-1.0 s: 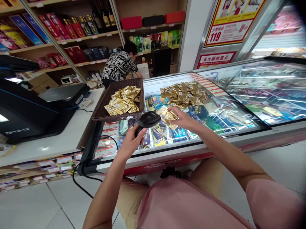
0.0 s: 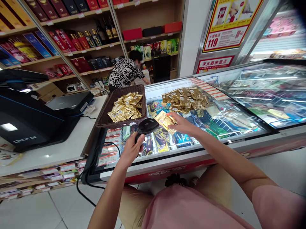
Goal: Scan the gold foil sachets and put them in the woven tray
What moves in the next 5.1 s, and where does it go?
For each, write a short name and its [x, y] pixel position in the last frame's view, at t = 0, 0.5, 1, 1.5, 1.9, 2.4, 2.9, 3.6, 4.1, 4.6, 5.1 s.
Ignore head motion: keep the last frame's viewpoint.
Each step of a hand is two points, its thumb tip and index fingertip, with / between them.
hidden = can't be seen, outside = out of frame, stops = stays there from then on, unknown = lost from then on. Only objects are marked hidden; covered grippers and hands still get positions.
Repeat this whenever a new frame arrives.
black handheld barcode scanner: [146, 127] [110, 122] [123, 114] [140, 105] [141, 99] [149, 93] [156, 90] [148, 87] [146, 85] [120, 81] [132, 81]
gold foil sachet: [165, 122] [136, 111] hidden hidden hidden hidden hidden hidden hidden hidden hidden
gold foil sachet: hidden hidden hidden hidden [171, 97] [165, 101] [167, 97] [162, 89] [162, 90] [138, 100] hidden
left hand: [144, 134]/[141, 142] [110, 130]/[113, 137] [121, 120]/[122, 128] [139, 110]/[137, 118] [141, 103]/[138, 109] [149, 98]/[148, 104] [156, 97]/[154, 102] [148, 91]/[146, 98] [145, 90]/[143, 98] [120, 84]/[121, 94] [133, 86]/[131, 95]
right hand: [168, 126]/[165, 116] [136, 115]/[135, 105] [165, 102]/[169, 97] [178, 105]/[184, 100] [172, 104]/[175, 94] [164, 104]/[167, 97] [168, 94]/[168, 94] [164, 88]/[164, 87] [165, 90]/[165, 89] [141, 100]/[139, 99] [180, 92]/[184, 88]

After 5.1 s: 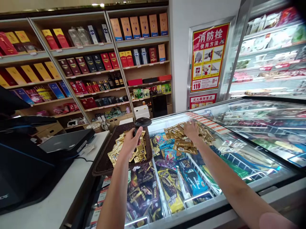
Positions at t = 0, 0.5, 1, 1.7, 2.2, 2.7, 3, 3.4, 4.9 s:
black handheld barcode scanner: [142, 123] [147, 125] [146, 125] [154, 128] [139, 127] [134, 124] [140, 126] [145, 126] [135, 124]
gold foil sachet: hidden hidden hidden hidden hidden hidden hidden [180, 127] [141, 138]
left hand: [143, 127]/[140, 135] [148, 130]/[146, 136] [145, 128]/[143, 136] [154, 132]/[151, 140] [140, 131]/[137, 139] [136, 128]/[132, 137] [141, 130]/[137, 138] [145, 131]/[141, 139] [135, 129]/[133, 138]
right hand: [185, 127]/[188, 122] [193, 126]/[194, 121] [168, 129]/[167, 128] [171, 126]/[169, 126] [165, 130]/[162, 128] [168, 129]/[170, 125] [187, 129]/[190, 125] [182, 126]/[182, 123] [144, 138]/[142, 136]

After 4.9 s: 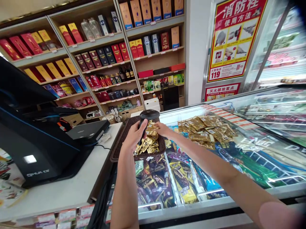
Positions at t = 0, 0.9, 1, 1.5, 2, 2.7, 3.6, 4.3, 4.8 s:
black handheld barcode scanner: [148, 115] [153, 117] [154, 117] [158, 117] [161, 120] [131, 119] [148, 118] [158, 119] [157, 119]
gold foil sachet: hidden [201, 120] [197, 119] [179, 123] [179, 122] [156, 132] hidden hidden hidden
left hand: [148, 119]/[146, 129] [153, 121]/[149, 129] [154, 121]/[150, 129] [158, 122]/[153, 131] [161, 125]/[155, 133] [132, 122]/[130, 131] [149, 123]/[145, 131] [157, 123]/[150, 133] [156, 124]/[151, 133]
right hand: [155, 130]/[153, 127] [202, 123]/[204, 117] [200, 120]/[201, 114] [180, 122]/[180, 119] [179, 122]/[180, 119] [158, 132]/[157, 130] [189, 127]/[194, 122] [179, 118]/[182, 119] [177, 119]/[180, 120]

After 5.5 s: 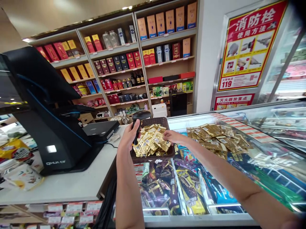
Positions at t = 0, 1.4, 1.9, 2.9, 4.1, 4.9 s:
black handheld barcode scanner: [141, 116] [166, 119] [170, 121] [146, 120] [161, 121] [166, 121]
gold foil sachet: hidden [196, 121] [189, 122] [169, 135] hidden hidden
gold foil sachet: hidden hidden hidden hidden [219, 126] [186, 126]
left hand: [140, 119]/[141, 127] [167, 125]/[161, 132] [170, 125]/[164, 133] [148, 123]/[144, 131] [161, 125]/[155, 132] [166, 125]/[159, 133]
right hand: [160, 139]/[163, 138] [200, 123]/[201, 123] [191, 123]/[190, 124] [170, 136]/[171, 135] [221, 130]/[222, 127] [189, 130]/[186, 123]

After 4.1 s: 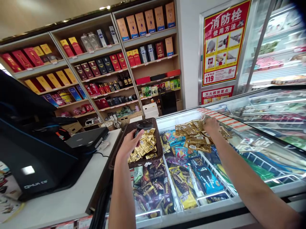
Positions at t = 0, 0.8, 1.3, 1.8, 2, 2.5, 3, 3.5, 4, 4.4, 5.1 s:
black handheld barcode scanner: [144, 126] [149, 125] [151, 127] [139, 128] [126, 129] [132, 126] [162, 128] [158, 125] [153, 122] [147, 122] [143, 123]
gold foil sachet: [203, 122] [172, 126] [172, 127] [165, 135] [152, 141] hidden hidden hidden hidden hidden hidden
gold foil sachet: hidden hidden hidden hidden hidden hidden hidden [174, 118] [169, 121] [168, 127] hidden
left hand: [144, 130]/[141, 138] [148, 131]/[144, 138] [150, 131]/[146, 139] [140, 132]/[137, 140] [127, 132]/[127, 140] [133, 130]/[130, 139] [162, 131]/[157, 138] [159, 130]/[154, 136] [154, 128]/[152, 134] [148, 127]/[146, 135] [144, 127]/[142, 135]
right hand: [205, 125]/[206, 122] [175, 130]/[171, 123] [175, 130]/[172, 124] [168, 137]/[165, 131] [154, 142]/[152, 137] [168, 130]/[167, 127] [200, 128]/[203, 123] [176, 125]/[178, 122] [168, 127]/[170, 126] [167, 131]/[169, 129] [183, 126]/[185, 125]

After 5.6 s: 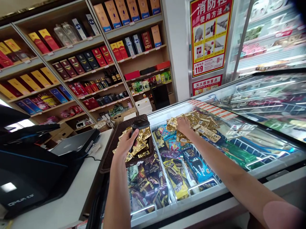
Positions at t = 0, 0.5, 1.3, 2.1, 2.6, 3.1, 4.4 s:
black handheld barcode scanner: [139, 125] [138, 124] [146, 126] [106, 135] [116, 128] [134, 124] [143, 127]
gold foil sachet: [175, 122] [167, 119] [164, 123] [139, 139] hidden hidden hidden
gold foil sachet: hidden hidden hidden hidden hidden [183, 133] [168, 124]
left hand: [140, 129]/[137, 137] [138, 129]/[137, 136] [145, 132]/[142, 139] [110, 138]/[107, 146] [118, 132]/[116, 140] [134, 130]/[131, 138] [143, 133]/[139, 140]
right hand: [179, 125]/[178, 121] [170, 120]/[170, 120] [166, 123]/[166, 120] [140, 141]/[138, 137] [159, 133]/[157, 131] [182, 134]/[181, 127] [171, 122]/[173, 120]

